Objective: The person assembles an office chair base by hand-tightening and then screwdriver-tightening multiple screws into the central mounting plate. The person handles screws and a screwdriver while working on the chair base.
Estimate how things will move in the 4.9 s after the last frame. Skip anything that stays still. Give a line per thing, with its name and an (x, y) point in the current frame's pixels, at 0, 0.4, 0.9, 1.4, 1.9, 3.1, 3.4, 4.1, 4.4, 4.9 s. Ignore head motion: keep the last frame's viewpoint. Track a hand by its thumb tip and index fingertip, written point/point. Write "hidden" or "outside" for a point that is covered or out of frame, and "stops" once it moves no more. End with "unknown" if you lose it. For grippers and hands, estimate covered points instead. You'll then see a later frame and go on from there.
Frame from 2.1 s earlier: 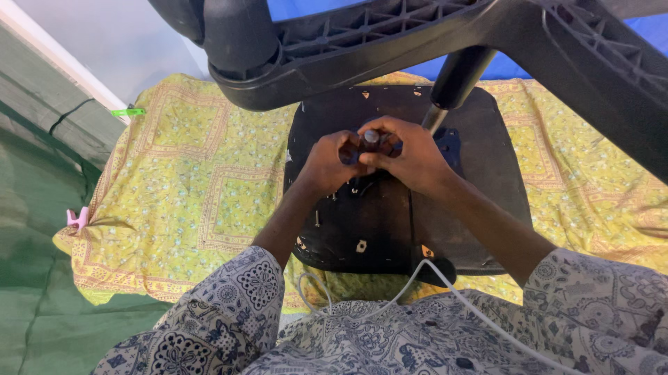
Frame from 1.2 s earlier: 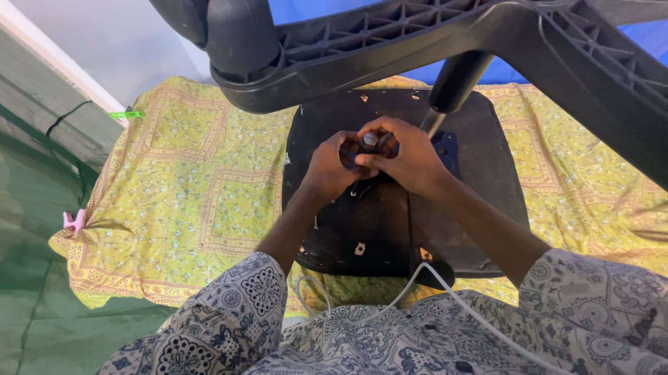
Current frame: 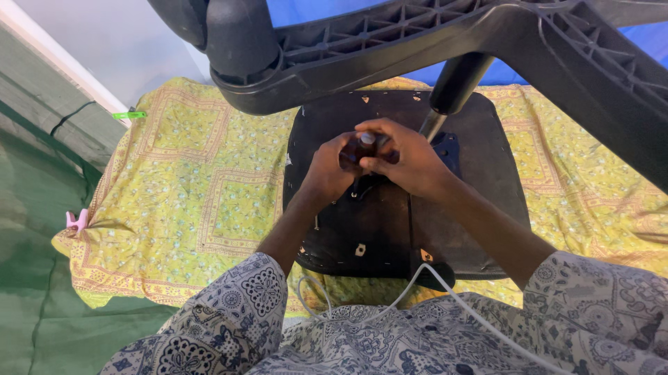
left hand: (369, 169)/(363, 137) (369, 171)/(362, 140) (369, 171)/(361, 141) (370, 170)/(360, 142) (369, 171)/(361, 151) (369, 174)/(355, 156) (367, 171)/(362, 149) (369, 178)/(355, 156) (371, 172)/(362, 155) (367, 175)/(363, 154)

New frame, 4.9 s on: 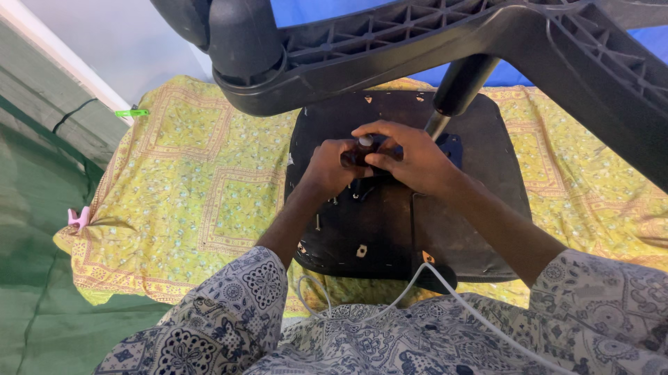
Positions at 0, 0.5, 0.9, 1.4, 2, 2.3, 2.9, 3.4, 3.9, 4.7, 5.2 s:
screwdriver with dark red handle: (364, 153) (367, 153) (368, 156) (367, 157) (368, 165) (365, 170) (362, 176) (369, 165) (366, 165) (368, 174) (377, 215)
left hand: (370, 173)/(365, 152) (371, 175)/(364, 157) (368, 182)/(359, 161) (326, 210)/(280, 188) (328, 203)/(273, 186) (329, 203)/(271, 188) (328, 203)/(271, 186) (327, 202)/(272, 187) (326, 200)/(285, 199) (328, 203)/(286, 201) (333, 202)/(324, 179)
right hand: (369, 162)/(358, 134) (361, 165)/(369, 140) (359, 171)/(353, 145) (366, 169)/(363, 152) (367, 180)/(366, 168) (373, 187)/(367, 175) (354, 173)/(379, 166) (366, 179)/(365, 162) (360, 178)/(367, 165) (365, 160)/(389, 171) (377, 215)/(396, 238)

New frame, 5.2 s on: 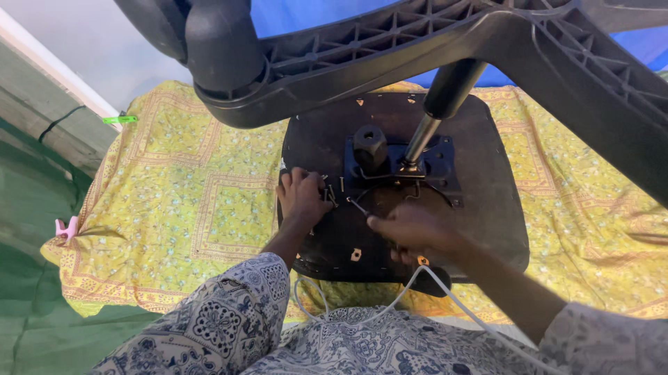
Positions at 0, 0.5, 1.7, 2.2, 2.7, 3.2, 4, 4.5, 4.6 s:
screwdriver with dark red handle: (374, 220) (397, 216) (544, 196) (542, 191) (514, 178) (534, 176) (537, 183) (530, 174) (529, 173)
black star-shaped chair base with casters: (501, 24) (501, 24) (488, 26) (476, 15) (424, 25) (436, 28) (427, 26) (403, 29) (399, 30)
left hand: (329, 208)/(320, 185) (327, 182)/(323, 177) (411, 203)/(391, 202) (402, 211)/(397, 204) (378, 207)/(376, 199) (383, 193)/(375, 196) (384, 191)/(375, 200) (377, 191)/(370, 199) (374, 193)/(367, 196)
right hand: (374, 220)/(392, 242) (409, 235)/(403, 243) (558, 142)/(565, 153) (555, 125)/(563, 127) (517, 109)/(523, 113) (549, 109)/(538, 125) (553, 122)/(543, 141) (531, 113)/(524, 129) (530, 111)/(522, 125)

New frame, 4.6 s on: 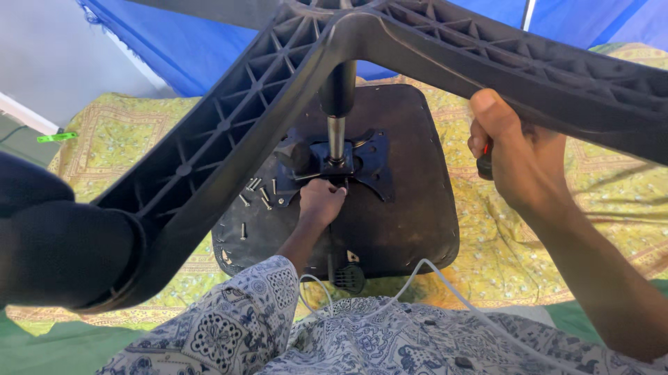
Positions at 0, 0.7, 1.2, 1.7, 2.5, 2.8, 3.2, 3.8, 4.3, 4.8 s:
screwdriver with dark red handle: (486, 156) (463, 199) (446, 202) (428, 193) (420, 169) (413, 166) (407, 161) stops
black star-shaped chair base with casters: (349, 17) (336, 8) stops
left hand: (344, 190)/(337, 194) (387, 184)/(386, 179) (386, 190)/(389, 183) (389, 198)/(385, 188) (386, 197)/(383, 189) (385, 197)/(381, 187) (386, 195)/(382, 189) (396, 198)/(387, 183) (406, 183)/(396, 165) (414, 181)/(402, 160)
right hand: (482, 94)/(476, 109) (448, 219)/(445, 166) (442, 231)/(431, 182) (433, 211)/(442, 190) (421, 172)/(437, 153) (413, 167)/(427, 148) (405, 165)/(418, 145) (397, 163)/(416, 140) (388, 163)/(411, 138) (403, 161)/(405, 136)

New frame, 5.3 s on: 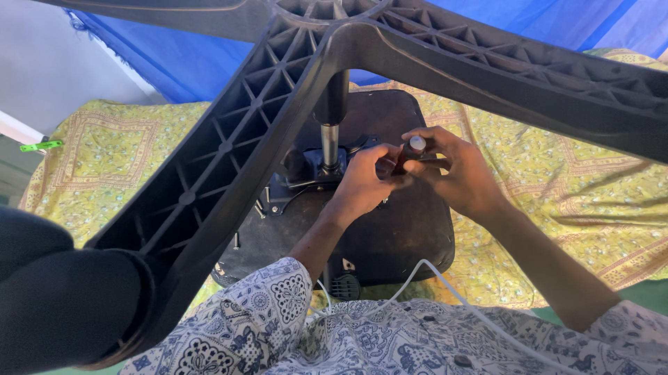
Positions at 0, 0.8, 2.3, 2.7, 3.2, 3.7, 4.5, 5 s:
left hand: (412, 181)/(407, 160) (410, 181)/(403, 165) (409, 190)/(407, 169) (412, 189)/(411, 171) (406, 185)/(405, 174) (405, 187)/(408, 170) (408, 187)/(408, 154) (405, 188)/(407, 152)
right hand: (407, 168)/(409, 139) (400, 176)/(408, 147) (404, 185)/(407, 160) (406, 189)/(409, 163) (404, 179)/(400, 149) (410, 175)/(406, 150) (402, 184)/(403, 155) (408, 182)/(400, 155)

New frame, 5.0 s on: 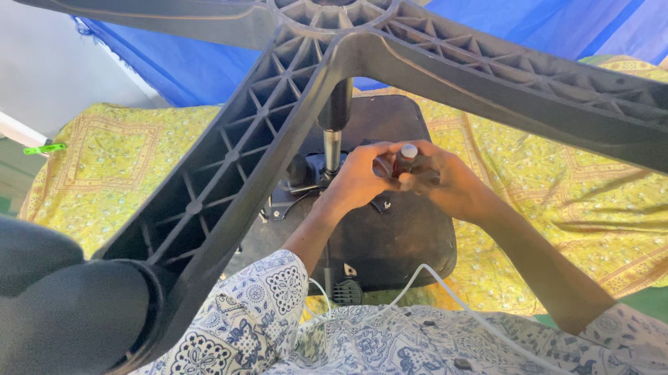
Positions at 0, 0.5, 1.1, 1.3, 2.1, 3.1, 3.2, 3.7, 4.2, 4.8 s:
left hand: (403, 189)/(405, 153) (407, 186)/(404, 150) (404, 189)/(399, 141) (403, 193)/(392, 146) (407, 185)/(406, 148) (410, 183)/(396, 168) (409, 184)/(398, 170) (405, 185)/(402, 164) (405, 184)/(402, 158) (402, 185)/(401, 154)

